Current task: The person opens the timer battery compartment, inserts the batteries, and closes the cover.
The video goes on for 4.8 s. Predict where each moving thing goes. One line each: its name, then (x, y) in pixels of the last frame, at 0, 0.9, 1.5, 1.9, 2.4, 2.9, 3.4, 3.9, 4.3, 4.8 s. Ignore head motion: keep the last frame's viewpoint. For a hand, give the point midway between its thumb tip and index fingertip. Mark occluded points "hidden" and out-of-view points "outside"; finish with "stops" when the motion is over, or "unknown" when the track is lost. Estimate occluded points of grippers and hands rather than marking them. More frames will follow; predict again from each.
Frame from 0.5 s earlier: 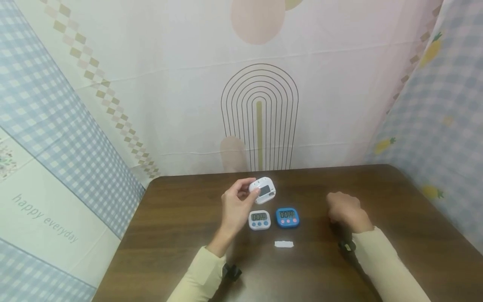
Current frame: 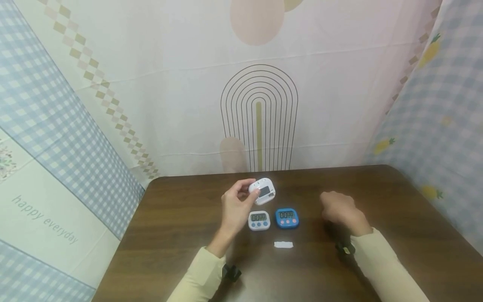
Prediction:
white digital timer with blue buttons: (263, 191) (264, 192) (265, 194) (266, 194) (267, 195) (268, 196) (268, 196) (269, 197) stops
small black battery: hidden hidden (305, 202) (299, 201) (291, 201) (282, 200) (277, 200) hidden hidden hidden
left hand: (259, 185) (261, 187) (262, 188) (263, 189) (263, 189) (264, 190) (265, 191) (266, 191) stops
right hand: (329, 213) (313, 208) (306, 204) (298, 203) (289, 203) (282, 201) (279, 201) (274, 204) (274, 208) (272, 210)

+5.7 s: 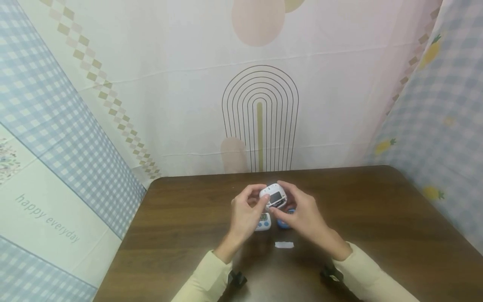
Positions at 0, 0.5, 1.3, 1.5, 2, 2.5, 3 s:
right hand: (275, 197) (276, 198) (277, 199) (277, 198) (275, 202) (277, 223) (282, 243)

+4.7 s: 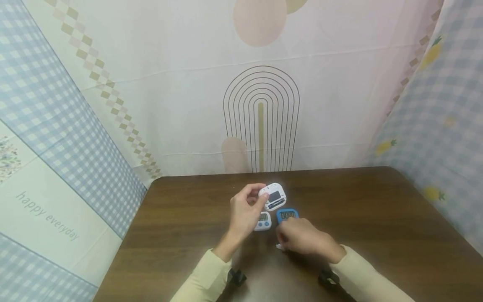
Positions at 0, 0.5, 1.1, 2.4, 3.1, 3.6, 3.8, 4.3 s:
white plastic battery cover: (281, 247) (275, 241) (272, 231) (279, 207) stops
right hand: (283, 245) (279, 239) (275, 231) (279, 208) (280, 203) (277, 203) stops

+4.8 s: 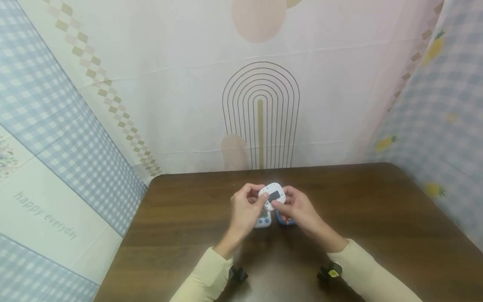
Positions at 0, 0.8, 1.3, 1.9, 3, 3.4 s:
white digital timer with blue buttons: (272, 196) (256, 199) (250, 198) (244, 199) (235, 206) (233, 212)
white plastic battery cover: (277, 203) (260, 205) hidden hidden hidden hidden
left hand: (268, 191) (254, 192) (244, 195) (243, 199) (237, 208) (235, 212)
right hand: (275, 200) (254, 199) (249, 201) (244, 200) (238, 206) (238, 211)

